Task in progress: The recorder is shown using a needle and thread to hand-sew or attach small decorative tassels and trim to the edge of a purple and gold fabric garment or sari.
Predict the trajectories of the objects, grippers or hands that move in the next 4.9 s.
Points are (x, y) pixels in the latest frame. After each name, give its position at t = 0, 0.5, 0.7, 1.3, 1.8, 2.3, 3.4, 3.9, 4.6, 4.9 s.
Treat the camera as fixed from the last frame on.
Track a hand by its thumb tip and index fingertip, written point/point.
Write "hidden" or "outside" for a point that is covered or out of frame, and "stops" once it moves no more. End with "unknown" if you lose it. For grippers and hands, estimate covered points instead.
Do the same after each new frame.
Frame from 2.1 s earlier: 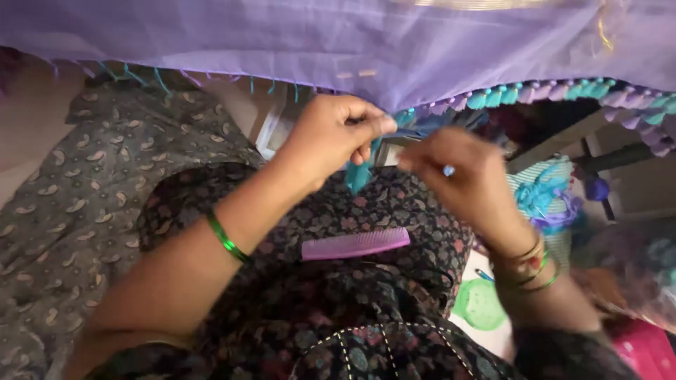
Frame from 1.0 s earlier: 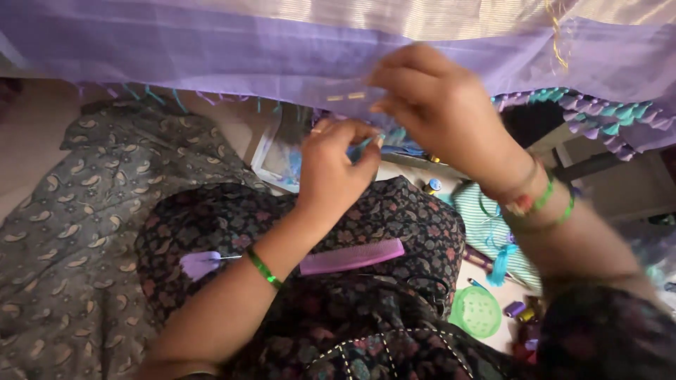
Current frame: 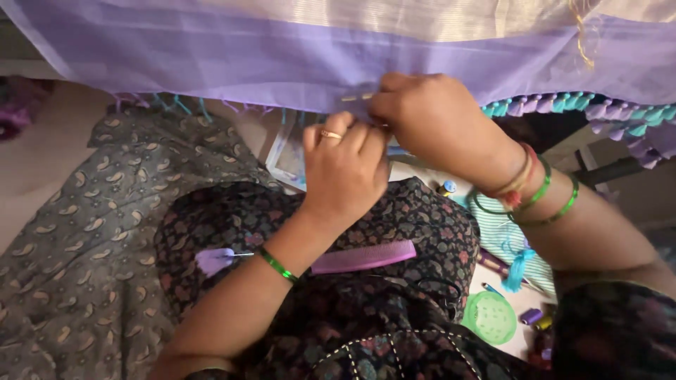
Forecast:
purple and gold sari: (354, 69) (368, 64) (374, 66) (371, 62) (375, 65) (373, 66) (381, 67) (379, 67) (383, 63) (391, 65)
teal thread bundle with needle: (362, 179) (361, 185) (357, 155) (375, 174) (377, 162) (381, 164) (384, 170) (390, 159) (386, 162) (401, 170)
short gold thread: hidden hidden hidden (404, 131) (389, 136) (383, 136) hidden hidden hidden (411, 145)
left hand: (382, 146)/(382, 136) (380, 149)/(382, 139) (380, 147)/(375, 139) (384, 141)/(384, 135) (359, 116)/(367, 132) (373, 134)/(366, 133) (384, 146)/(382, 145) (389, 152)/(390, 150) (409, 165)/(402, 153) (387, 147)/(403, 125)
right hand: (389, 121)/(383, 115) (419, 163)/(409, 154) (403, 141)/(385, 128) (400, 134)/(400, 132) (398, 135)/(396, 140) (394, 140)/(393, 139) (404, 146)/(397, 127) (405, 156)/(407, 137) (410, 154)/(408, 151) (419, 153)/(422, 143)

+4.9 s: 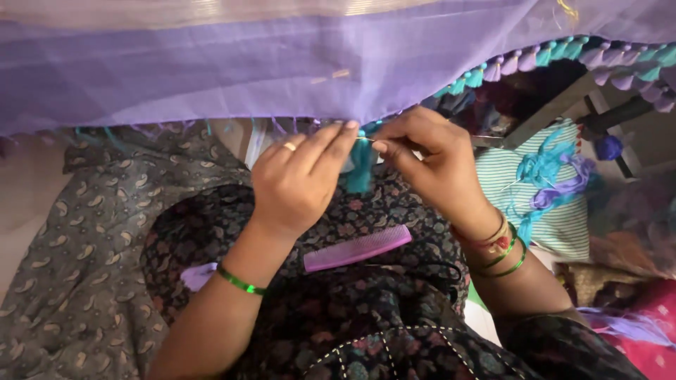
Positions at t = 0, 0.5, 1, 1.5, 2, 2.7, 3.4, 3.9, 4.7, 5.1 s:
purple and gold sari: (331, 58) (311, 69) (297, 63) (270, 66) (279, 62) (303, 83) (302, 69) (314, 67) (262, 78) (300, 46)
black-handled scissors: hidden hidden hidden hidden hidden hidden (395, 284) (439, 286) (409, 185) (457, 179)
teal thread bundle with needle: (360, 167) (346, 157) (337, 175) (329, 170) (338, 165) (347, 176) (352, 160) (340, 117) (326, 168) (341, 139)
short gold thread: (367, 139) hidden hidden hidden hidden (345, 141) (345, 128) (340, 124) (330, 117) (377, 183)
left hand: (341, 146)/(353, 120) (335, 127)/(325, 135) (349, 146)/(350, 135) (335, 142)/(337, 141) (349, 143)/(345, 140) (328, 135)/(323, 140) (340, 146)/(338, 144) (340, 127)/(335, 124) (318, 129)/(311, 132) (346, 93)/(352, 94)
right hand: (378, 145)/(380, 136) (387, 147)/(359, 141) (376, 154)/(367, 146) (352, 147)/(339, 135) (370, 145)/(359, 133) (370, 142)/(377, 140) (431, 294)/(410, 279) (477, 312)/(453, 288) (435, 234)/(443, 229) (469, 228)/(489, 220)

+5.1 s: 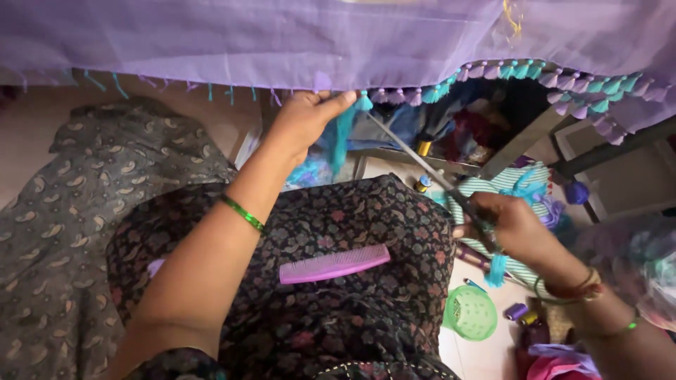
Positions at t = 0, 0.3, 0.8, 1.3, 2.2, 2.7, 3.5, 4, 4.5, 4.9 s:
purple and gold sari: (325, 37) (332, 31) (325, 30) (327, 61) (327, 61) (327, 61) (321, 78) (331, 74) stops
black-handled scissors: (446, 187) (443, 161) (417, 131) (415, 230) (381, 286) hidden hidden hidden hidden hidden
teal thread bundle with needle: (341, 139) (342, 137) (340, 149) (313, 219) (309, 217) (418, 152) (435, 193) (370, 181) (371, 169) (373, 171)
short gold thread: (370, 185) (399, 234) stops
left hand: (352, 97)/(356, 100) (348, 110)/(355, 111) (344, 119)/(353, 122) (316, 207)/(323, 216) (280, 229)/(292, 236) (340, 193)/(335, 179) (343, 147)/(336, 127) (354, 156)/(354, 150) (356, 166)/(354, 164) (357, 168)/(355, 166)
right hand: (453, 236)/(472, 230) (453, 215)/(472, 191) (432, 175)/(450, 144) (457, 253)/(448, 238) (340, 205)/(334, 202) (382, 159)/(384, 155) (455, 161)/(467, 156) (386, 163)/(382, 149) (391, 161)/(378, 146) (393, 159)/(379, 147)

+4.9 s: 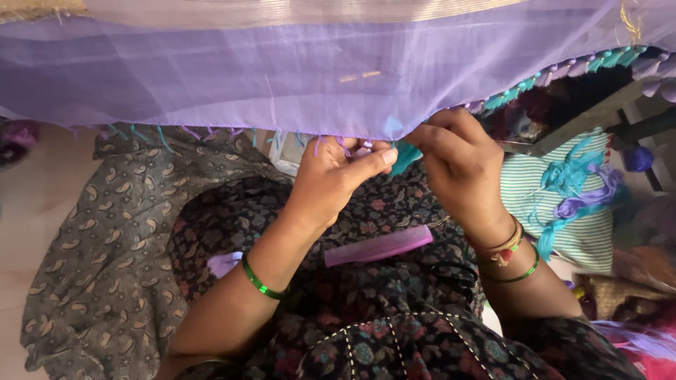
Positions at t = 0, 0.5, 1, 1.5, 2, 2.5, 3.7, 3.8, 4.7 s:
purple and gold sari: (359, 65) (359, 64) (356, 60) (339, 66) (359, 60) (390, 57) (348, 63) (354, 65) (383, 59)
teal thread bundle with needle: (406, 157) (404, 154) (415, 158) (381, 190) (383, 183) (396, 182) (403, 180) (398, 170) (413, 168)
left hand: (389, 155)/(387, 154) (393, 158)/(390, 155) (391, 157)/(384, 157) (399, 138)/(426, 131) (415, 141)/(421, 133) (407, 130)/(421, 135) (405, 129)/(403, 156) (405, 142)/(416, 165) (418, 184)/(416, 177)
right hand: (428, 144)/(412, 132) (417, 142)/(412, 135) (435, 141)/(432, 138) (440, 127)/(450, 115) (431, 128)/(446, 126) (454, 109)/(465, 115) (453, 122)/(473, 121) (454, 124)/(473, 125) (520, 136)/(547, 127)

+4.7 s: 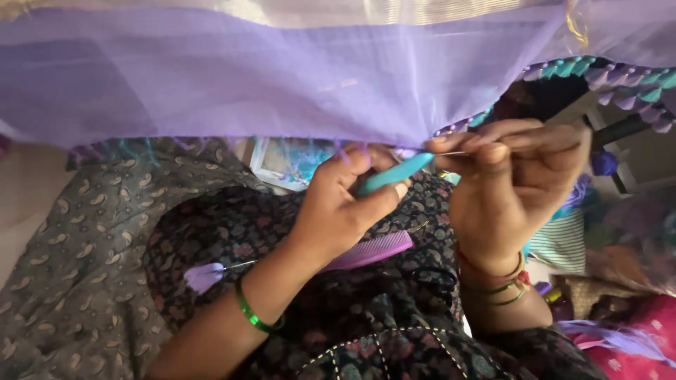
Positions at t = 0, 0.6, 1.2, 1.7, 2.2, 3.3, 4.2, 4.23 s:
purple and gold sari: (354, 69) (327, 74) (318, 81) (329, 73) (339, 76) (334, 71) (340, 66) (340, 66)
teal thread bundle with needle: (394, 174) (378, 183) (385, 188) hidden hidden (378, 174) (407, 169) (414, 174)
left hand: (400, 190)/(397, 183) (358, 176)/(360, 174) (400, 142)/(425, 147) (405, 159)/(417, 151) (389, 143)/(405, 154) (372, 155)/(366, 167) (391, 177)/(391, 181) (387, 175)/(386, 179)
right hand: (495, 143)/(520, 134) (436, 132)/(467, 124) (439, 135)/(461, 127) (431, 139)/(446, 131) (426, 147)/(436, 161) (438, 121)/(460, 119) (474, 209)/(503, 192) (479, 216)/(508, 200)

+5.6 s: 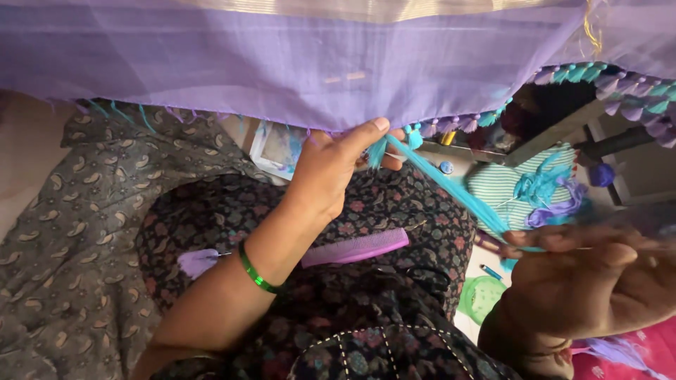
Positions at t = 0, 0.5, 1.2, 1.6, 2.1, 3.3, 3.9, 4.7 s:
purple and gold sari: (344, 61) (357, 54) (363, 55) (359, 57) hidden (350, 53) (349, 54) (353, 61)
pink comb: (355, 248) (355, 248) (355, 248) (355, 248) (346, 242) (436, 135) (399, 216) (350, 251)
teal thread bundle with needle: (449, 187) (394, 205) (365, 174) (378, 144) (355, 139) (360, 178) (356, 164) (371, 170)
left hand: (383, 125)/(393, 134) (368, 151)/(373, 135) (352, 156)/(347, 148) (373, 126)/(371, 144) (363, 113)/(371, 110) (371, 127)/(376, 135) (371, 129)/(379, 137) (375, 143)/(369, 138)
right hand: (630, 242)/(605, 234) (449, 229)/(444, 232) (383, 124)/(383, 133) (383, 143)/(371, 148) (377, 231)/(369, 221) (442, 145)/(424, 122) (412, 224)/(407, 216) (401, 146)/(388, 157)

